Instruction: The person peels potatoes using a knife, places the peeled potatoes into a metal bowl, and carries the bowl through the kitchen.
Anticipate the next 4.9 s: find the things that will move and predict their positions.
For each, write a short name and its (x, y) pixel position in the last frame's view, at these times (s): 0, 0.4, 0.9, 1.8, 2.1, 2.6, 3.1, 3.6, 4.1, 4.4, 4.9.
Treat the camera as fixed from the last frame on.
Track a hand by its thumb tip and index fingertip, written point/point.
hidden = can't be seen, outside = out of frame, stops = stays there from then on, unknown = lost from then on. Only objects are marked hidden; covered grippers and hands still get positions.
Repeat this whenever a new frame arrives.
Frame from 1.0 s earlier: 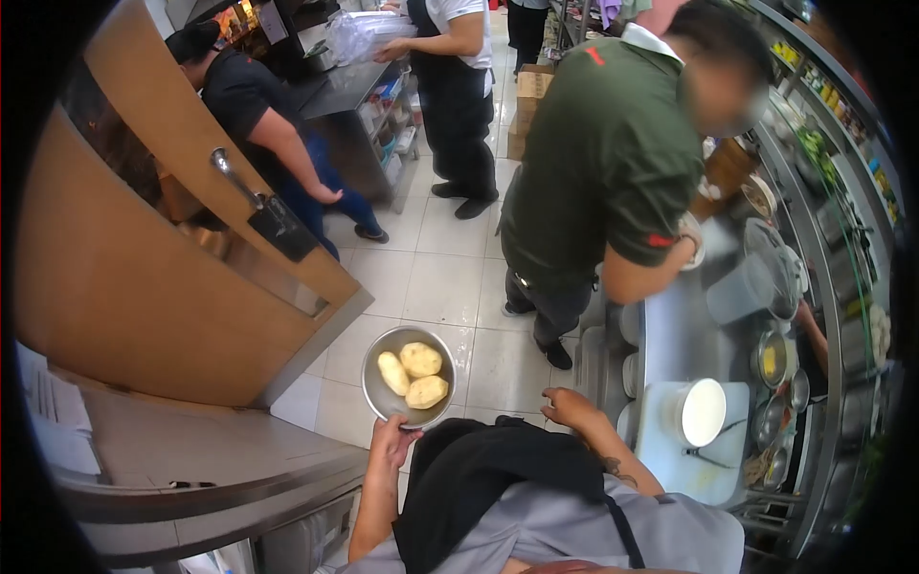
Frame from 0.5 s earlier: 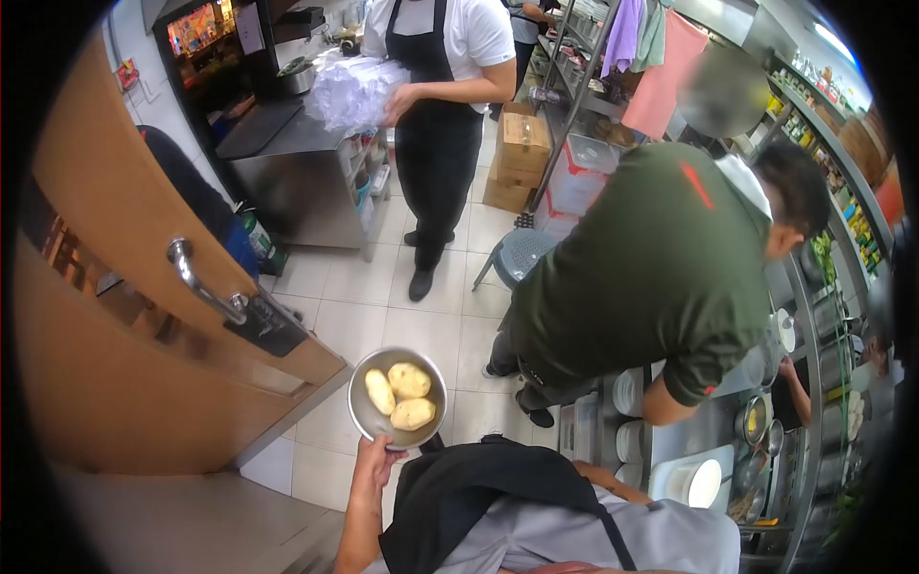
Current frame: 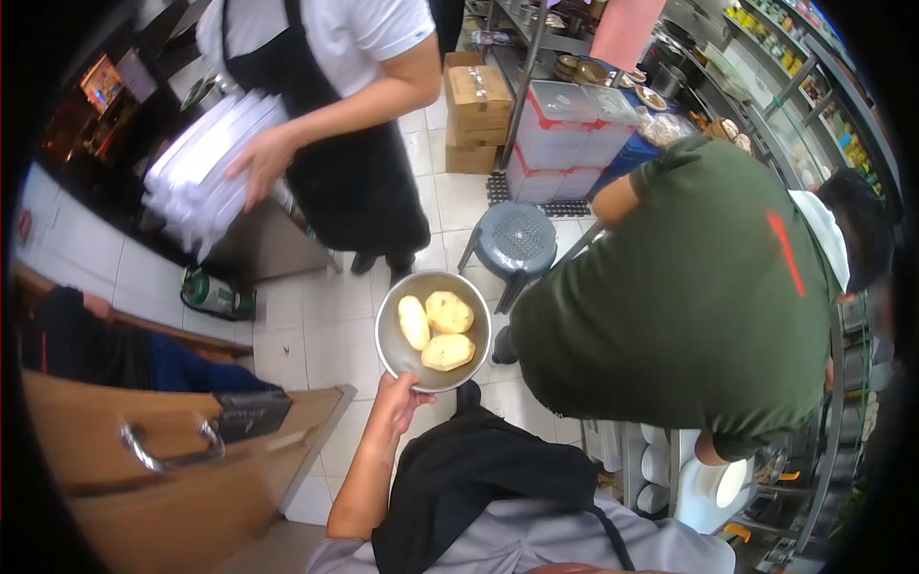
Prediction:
metal bowl of peeled potatoes: (434, 330) (424, 273) (464, 175) (493, 101) (492, 89) (507, 82) (530, 84) (498, 79) (485, 64) (480, 58) (515, 65)
left hand: (415, 374)/(420, 360) (406, 312)/(411, 301) (439, 199)/(448, 200) (479, 114)/(484, 120) (477, 96)/(480, 102) (485, 78)/(486, 84) (507, 74)/(509, 80) (475, 70)/(478, 76) (465, 56)/(467, 62) (460, 51)/(463, 58) (494, 56)/(500, 63)
right hand: (593, 457)/(594, 458) (593, 433)/(593, 435) (565, 393)/(565, 397) (547, 300)/(546, 305) (523, 277)/(521, 284) (467, 225)/(458, 235) (456, 193)/(443, 192) (449, 199)/(438, 202) (428, 159)/(418, 161) (419, 151)/(407, 153) (410, 182)/(399, 182)

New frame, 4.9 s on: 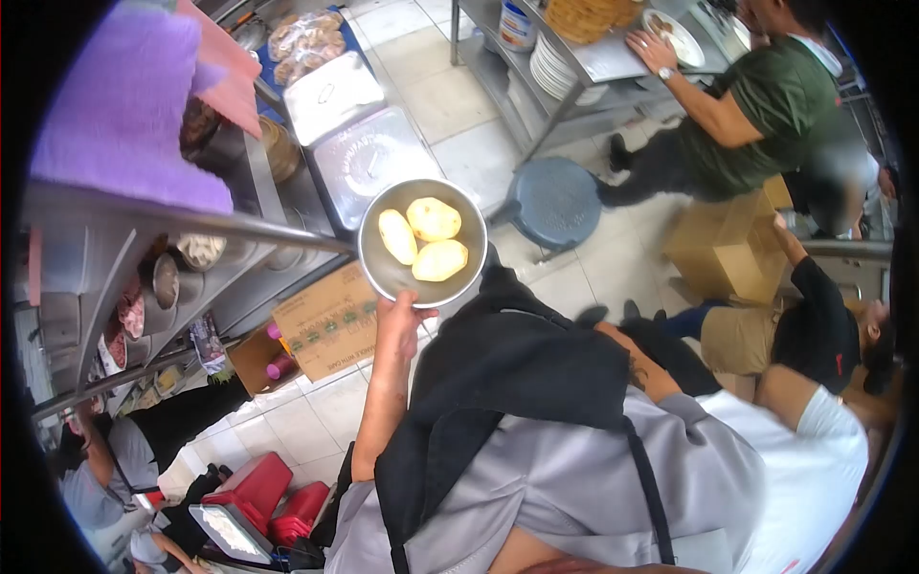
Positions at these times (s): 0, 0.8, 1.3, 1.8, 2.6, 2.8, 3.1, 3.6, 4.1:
metal bowl of peeled potatoes: (422, 243) (369, 207) (353, 144) (335, 113) (313, 45) (307, 24) outside outside outside
left hand: (413, 290)/(413, 275) (374, 247)/(372, 239) (362, 172)/(357, 171) (353, 127)/(349, 135) (321, 54)/(320, 59) (312, 32)/(314, 36) (310, 4)/(316, 7) (300, 0)/(304, 3) outside
right hand: (587, 333)/(595, 343) (546, 204)/(552, 206) (517, 144)/(523, 144) (463, 70)/(476, 73) (425, 21)/(434, 25) (410, 14)/(420, 16) (398, 5)/(404, 9) outside outside

